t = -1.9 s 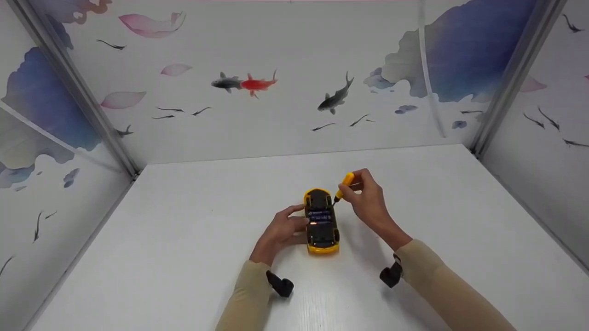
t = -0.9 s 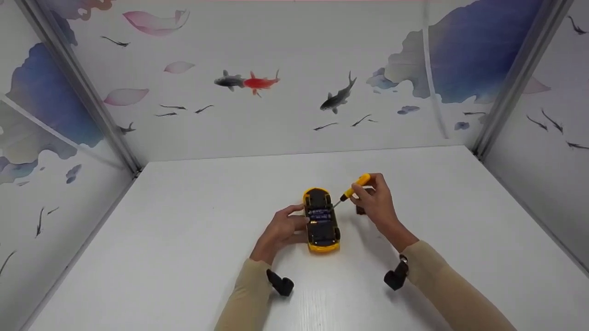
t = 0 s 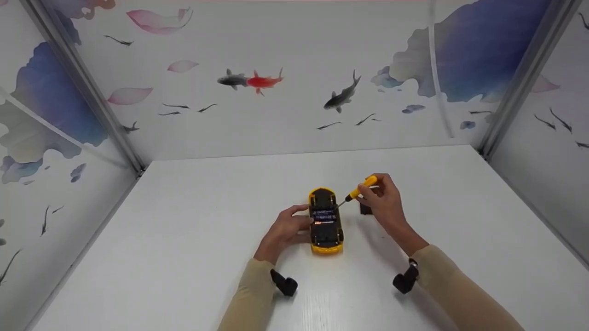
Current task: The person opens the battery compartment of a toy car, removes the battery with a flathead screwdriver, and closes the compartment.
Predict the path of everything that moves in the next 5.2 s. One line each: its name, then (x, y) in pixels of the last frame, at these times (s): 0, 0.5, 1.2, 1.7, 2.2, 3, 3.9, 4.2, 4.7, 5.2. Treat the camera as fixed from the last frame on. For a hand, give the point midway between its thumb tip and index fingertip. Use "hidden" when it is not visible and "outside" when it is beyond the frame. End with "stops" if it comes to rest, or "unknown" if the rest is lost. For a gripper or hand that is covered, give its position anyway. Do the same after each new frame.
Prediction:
yellow-handled screwdriver: (359, 190) (350, 190) (351, 191) (349, 189) (344, 178) (350, 188) (347, 189) (353, 191) (361, 193) (358, 192)
right hand: (365, 183) (354, 184) (354, 185) (352, 181) (344, 168) (352, 177) (346, 184) (357, 182) (367, 183) (363, 183)

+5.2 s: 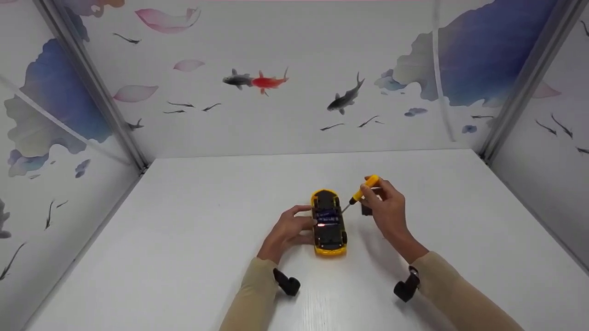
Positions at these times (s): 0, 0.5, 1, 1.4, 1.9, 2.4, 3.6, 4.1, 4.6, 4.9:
yellow-handled screwdriver: (361, 192) (357, 195) (368, 199) (368, 201) (360, 200) (357, 203) (380, 200) (401, 195) (410, 202) (414, 205)
right hand: (365, 184) (359, 190) (375, 190) (378, 191) (364, 192) (360, 196) (391, 188) (408, 181) (413, 186) (416, 192)

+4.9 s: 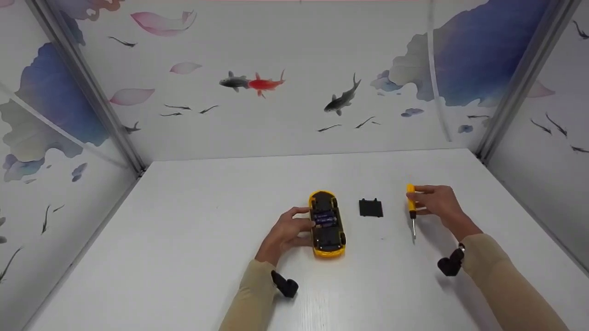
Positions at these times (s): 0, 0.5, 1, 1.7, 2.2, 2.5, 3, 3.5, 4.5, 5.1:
yellow toy car: (327, 224) (326, 224) (326, 224) (326, 226) (328, 226) (330, 227) (333, 230) (342, 219) (347, 210) (341, 219)
purple battery: (325, 216) (325, 216) (325, 216) (325, 216) (329, 216) (332, 218) (337, 223) (346, 213) (351, 206) (344, 216)
purple battery: (327, 221) (327, 221) (327, 221) (327, 221) (329, 221) (332, 223) (335, 227) (343, 216) (346, 207) (339, 217)
right hand: (413, 192) (415, 201) (413, 203) (406, 195) (368, 194) (360, 196) (355, 199) (370, 197) (383, 203) (378, 212)

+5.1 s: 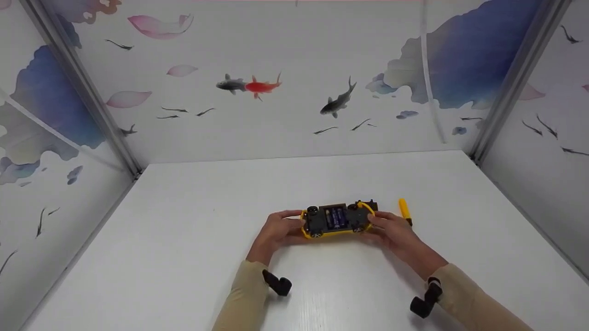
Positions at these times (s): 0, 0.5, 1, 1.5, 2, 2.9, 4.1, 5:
purple battery: (341, 217) (341, 222) (341, 221) (341, 221) (340, 222) (342, 223) (358, 208) (382, 211)
right hand: (374, 214) (373, 219) (368, 213) (349, 218) (344, 222) (343, 228) (361, 211) (385, 213)

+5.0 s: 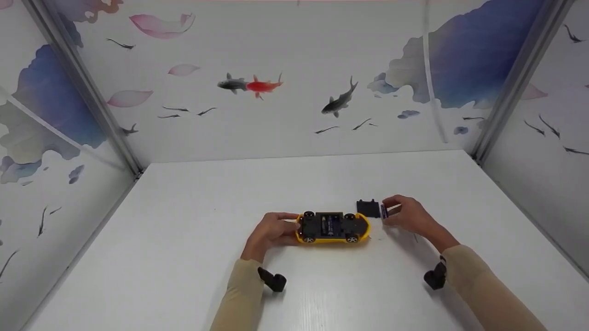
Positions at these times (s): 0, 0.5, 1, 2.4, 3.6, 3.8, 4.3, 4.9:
right hand: (386, 212) (385, 214) (383, 211) (335, 226) stops

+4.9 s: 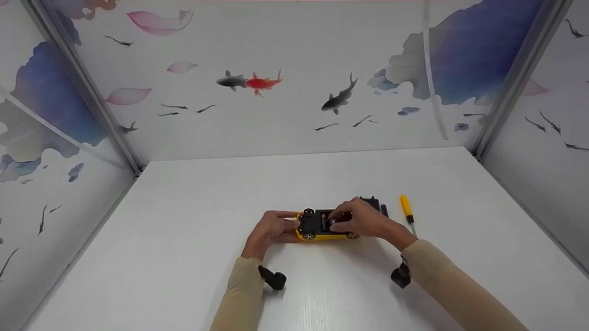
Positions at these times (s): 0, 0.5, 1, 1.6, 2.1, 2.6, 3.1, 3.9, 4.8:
purple battery: (329, 222) (333, 213) (355, 203) (374, 201) (387, 202) (391, 205) (392, 211) stops
right hand: (334, 224) (336, 211) (357, 195) (378, 193) (391, 193) (392, 198) (394, 203) (390, 200) (336, 208)

